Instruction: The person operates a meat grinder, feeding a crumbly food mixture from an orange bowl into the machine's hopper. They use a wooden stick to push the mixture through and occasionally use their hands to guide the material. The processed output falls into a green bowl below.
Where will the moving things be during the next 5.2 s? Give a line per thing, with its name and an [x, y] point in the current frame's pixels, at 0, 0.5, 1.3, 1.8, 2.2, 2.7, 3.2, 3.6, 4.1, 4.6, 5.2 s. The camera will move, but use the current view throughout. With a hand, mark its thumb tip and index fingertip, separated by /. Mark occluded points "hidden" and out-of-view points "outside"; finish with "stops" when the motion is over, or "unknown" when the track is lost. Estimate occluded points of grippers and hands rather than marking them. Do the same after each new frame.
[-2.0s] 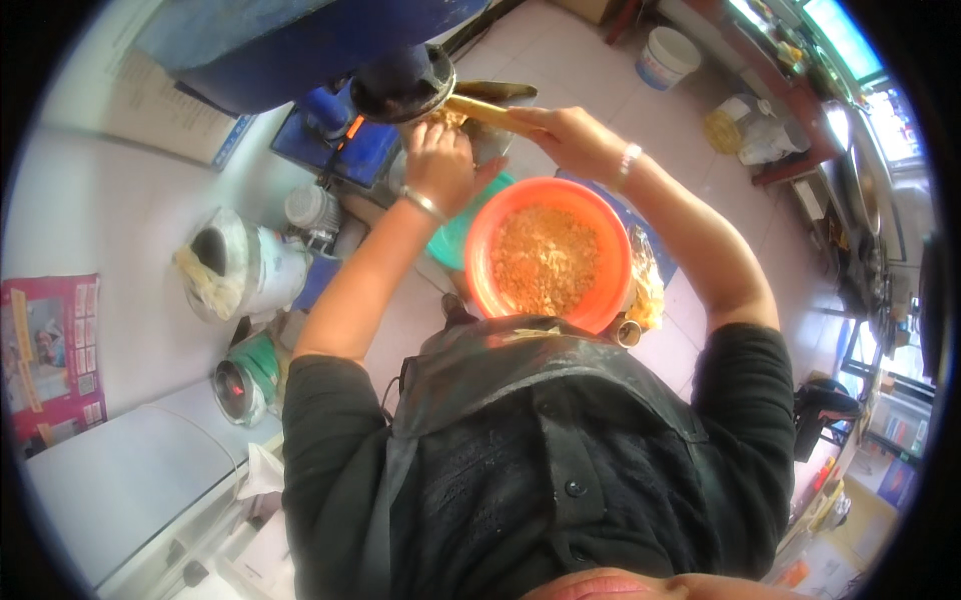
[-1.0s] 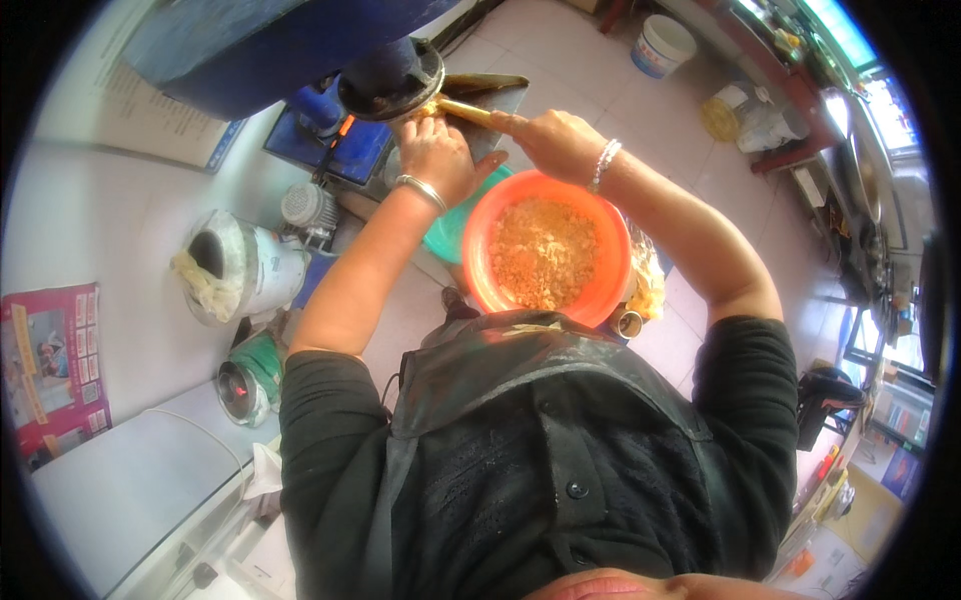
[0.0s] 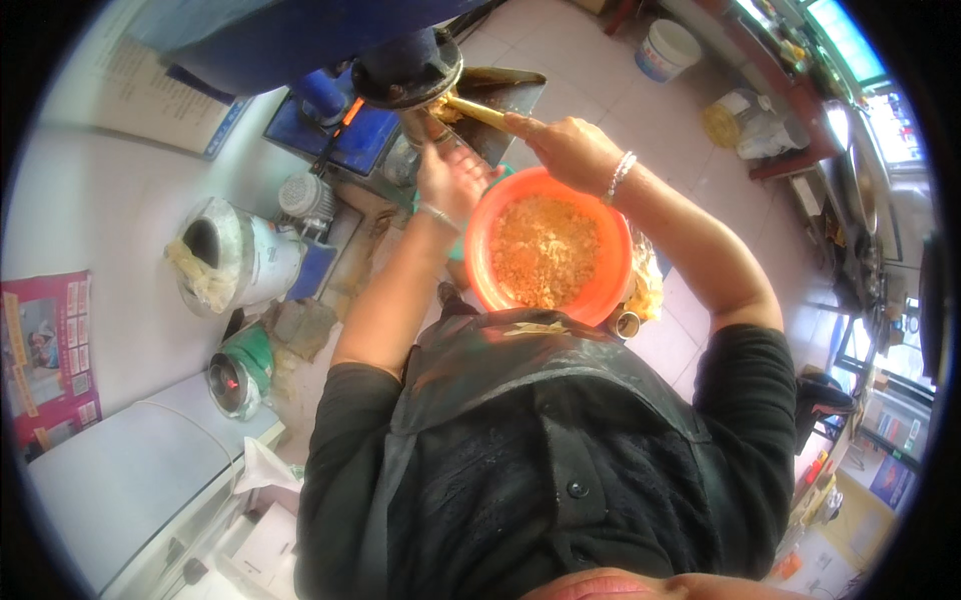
wooden stick: [493, 117] [497, 108] [483, 124] [490, 135] [488, 136] [594, 172] [602, 271] [598, 274] [599, 275] [596, 269] [589, 223]
handful of crumbly food mixture: hidden hidden hidden hidden hidden hidden hidden hidden hidden [504, 291] [540, 267]
left hand: [425, 130]/[469, 131] [443, 113]/[491, 96] [452, 111]/[500, 96] [439, 119]/[512, 108] [450, 117]/[512, 105] [473, 191]/[499, 204] [505, 240]/[493, 229] [511, 290]/[495, 278] [514, 298]/[504, 290] [511, 275]/[510, 279] [546, 254]/[550, 259]
right hand: [535, 142]/[508, 117] [539, 132]/[513, 109] [530, 152]/[502, 125] [533, 160]/[509, 133] [527, 156]/[507, 127] [622, 217]/[619, 201] [603, 303]/[604, 296] [593, 303]/[596, 296] [595, 304]/[598, 298] [594, 299]/[596, 293] [602, 264]/[599, 254]

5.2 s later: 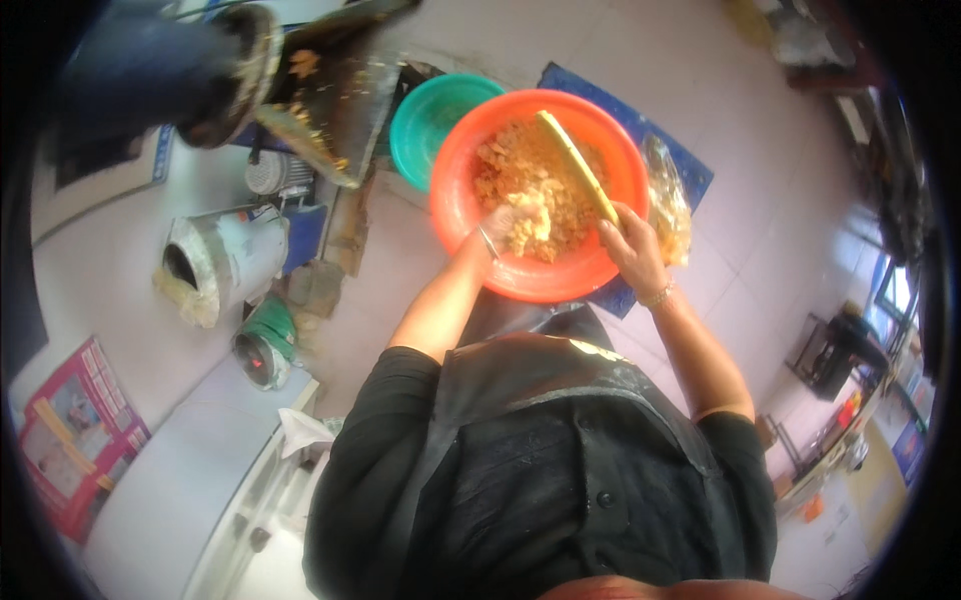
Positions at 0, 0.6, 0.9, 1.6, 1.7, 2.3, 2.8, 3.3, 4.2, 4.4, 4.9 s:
wooden stick: [580, 168] [356, 63] [346, 97] [448, 88] [460, 95] [505, 44] [529, 27] [410, 33] [381, 42] [359, 39] [353, 71]
handful of crumbly food mixture: [529, 219] [542, 216] [543, 214] [530, 207] [521, 216] [453, 198] [364, 30] [341, 50] [315, 57] [318, 65] [309, 75]
left hand: [533, 203]/[541, 206] [542, 196]/[548, 189] [548, 197]/[555, 188] [523, 198]/[528, 196] [515, 197]/[529, 197] [428, 162]/[478, 139] [386, 41]/[335, 21] [410, 68]/[306, 43] [420, 79]/[322, 58] [422, 78]/[327, 60] [422, 105]/[318, 81]
right hand: [600, 226]/[596, 210] [441, 80]/[396, 59] [432, 106]/[387, 88] [544, 131]/[506, 92] [546, 135]/[512, 95] [601, 111]/[568, 57] [618, 97]/[592, 42] [520, 84]/[461, 36] [448, 61]/[408, 30] [426, 37]/[386, 18] [441, 61]/[384, 49]

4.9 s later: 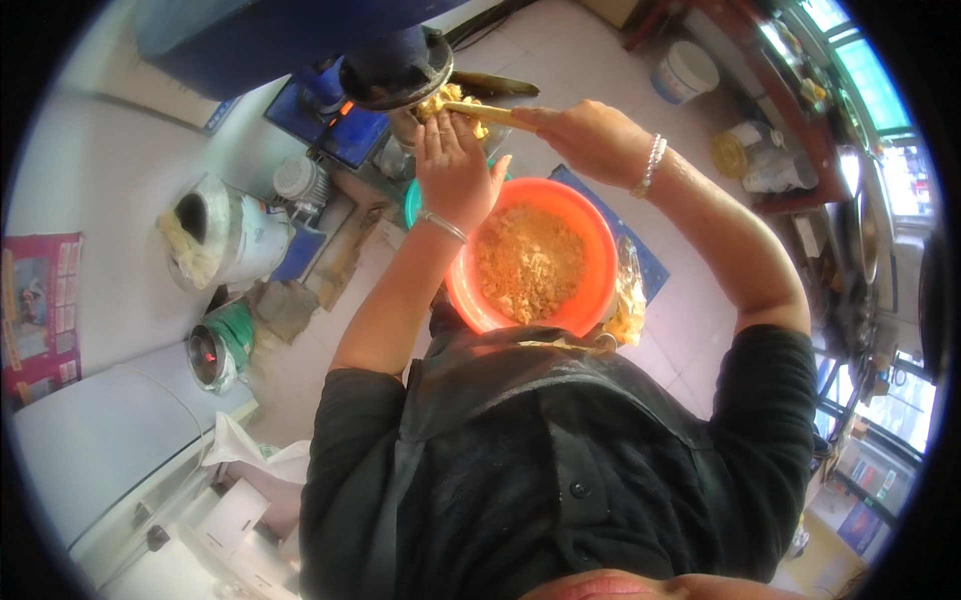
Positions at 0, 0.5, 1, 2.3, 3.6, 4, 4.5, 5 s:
wooden stick: [493, 115] [488, 105] [478, 99] [516, 98] [496, 108] [503, 102] [479, 108] [473, 103]
handful of crumbly food mixture: [447, 103] [444, 108] [443, 109] [441, 100] [439, 106] [439, 104] [430, 105] [428, 105]
right hand: [544, 133]/[514, 112] [534, 121]/[515, 103] [518, 112]/[499, 93] [555, 115]/[539, 97] [544, 137]/[513, 108] [555, 132]/[528, 106] [531, 133]/[505, 107] [516, 134]/[497, 115]

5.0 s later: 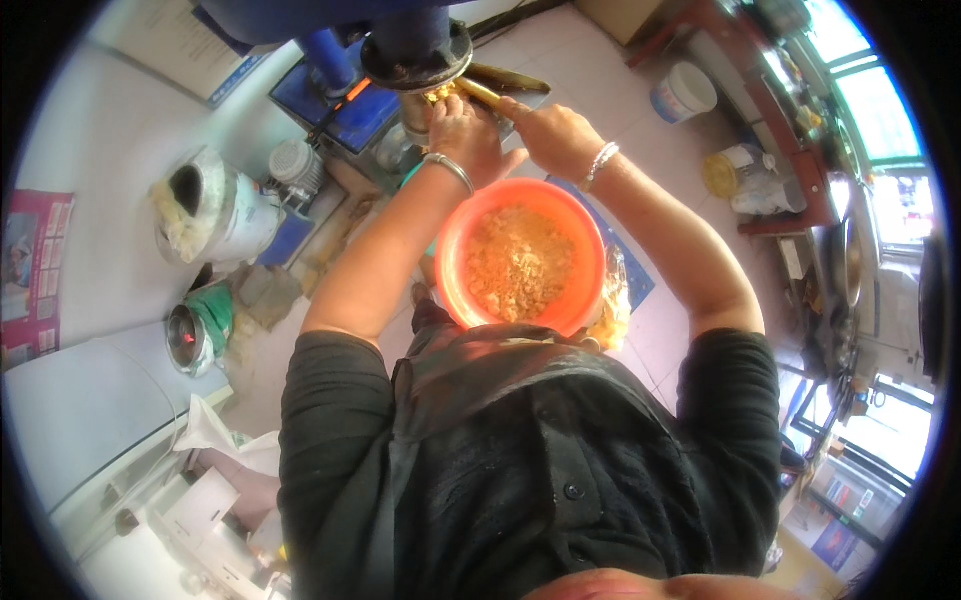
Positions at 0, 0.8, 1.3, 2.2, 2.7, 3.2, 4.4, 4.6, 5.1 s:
wooden stick: [486, 96] [486, 106] [487, 101] [504, 110] [531, 116] [549, 118] [619, 186] [597, 248] [576, 276]
left hand: [517, 147]/[474, 107] [501, 148]/[450, 96] [498, 147]/[460, 100] [446, 145]/[421, 127] [465, 130]/[433, 109] [465, 129]/[454, 115] [506, 203]/[514, 196] [469, 248]/[470, 240] [482, 289]/[472, 282]
right hand: [525, 129]/[507, 109] [530, 142]/[510, 114] [531, 128]/[513, 112] [546, 141]/[531, 114] [568, 155]/[560, 123] [588, 168]/[579, 133] [617, 211]/[622, 195] [598, 285]/[604, 280] [572, 308]/[575, 301]

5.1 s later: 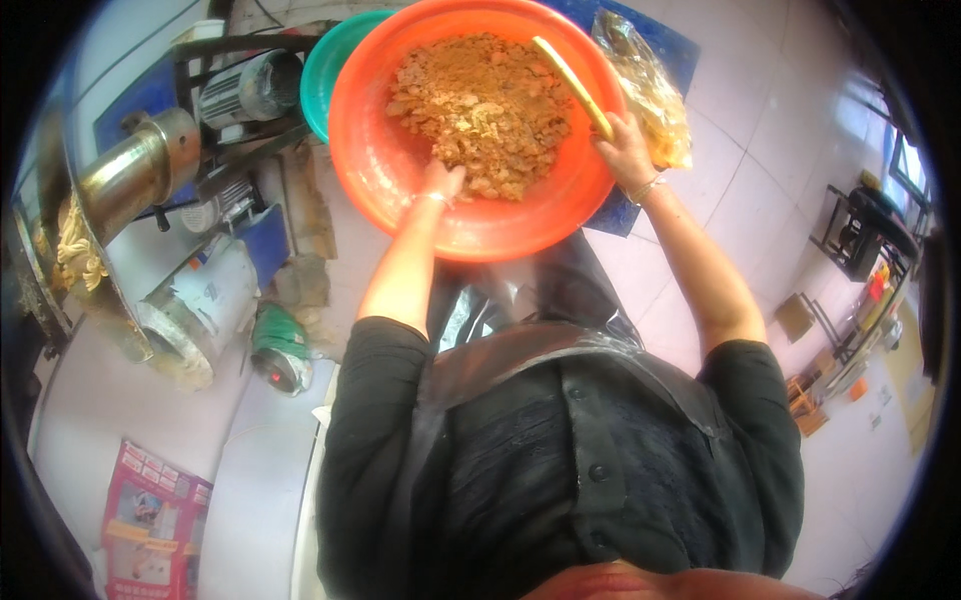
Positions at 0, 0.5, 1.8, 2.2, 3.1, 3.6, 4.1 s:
wooden stick: [574, 87] [570, 92] [547, 58] [76, 258] [95, 243] [93, 229] [62, 203]
handful of crumbly food mixture: hidden hidden [474, 171] [482, 172] [490, 165] [488, 156] [489, 155]
left hand: [465, 165]/[451, 159] [528, 185]/[495, 181] [477, 148]/[479, 150] [477, 142]/[489, 141] [491, 147]/[496, 144] [491, 142]/[494, 139] [490, 127]/[496, 122]
right hand: [595, 138]/[593, 124] [593, 138]/[592, 125] [595, 130]/[592, 109] [236, 256]/[109, 264] [151, 233]/[115, 216] [144, 223]/[120, 206] [89, 201]/[80, 165]

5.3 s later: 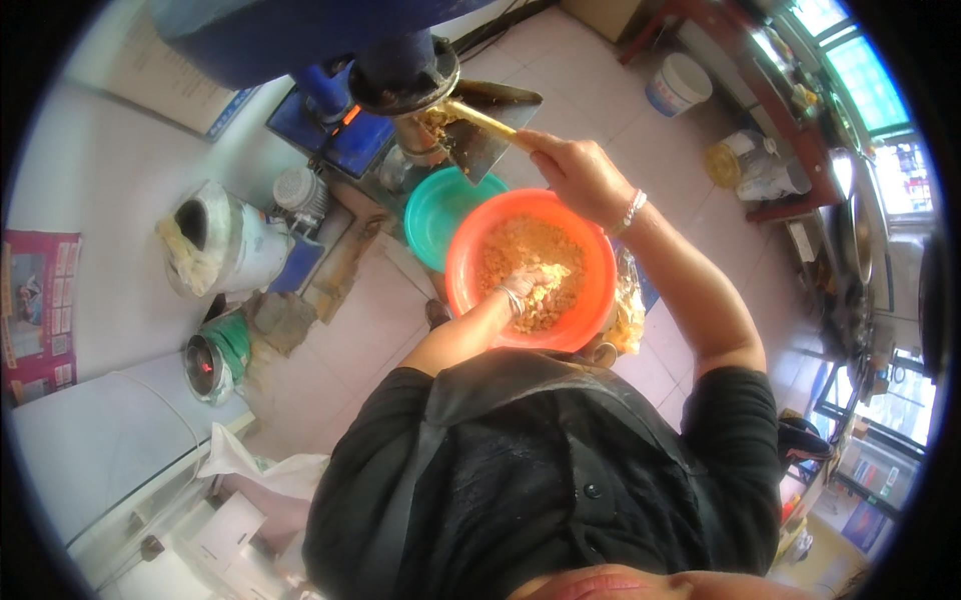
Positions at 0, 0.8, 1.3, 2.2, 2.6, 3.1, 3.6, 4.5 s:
wooden stick: [490, 123] [579, 98] [539, 110] [525, 110] [497, 107] [502, 104] [486, 103] [490, 99]
handful of crumbly food mixture: [544, 283] [479, 110] [476, 100] [459, 99] [454, 104] [454, 108] [443, 110] [441, 108]
left hand: [548, 275]/[554, 275] [502, 115]/[480, 107] [504, 128]/[474, 93] [511, 138]/[471, 99] [514, 141]/[474, 106] [511, 148]/[470, 110] [509, 142]/[479, 118] [509, 148]/[473, 107]
right hand: [535, 158]/[519, 136] [615, 130]/[600, 104] [580, 145]/[566, 119] [562, 129]/[545, 115] [533, 124]/[508, 102] [554, 122]/[535, 107] [538, 122]/[507, 107] [547, 109]/[515, 98]

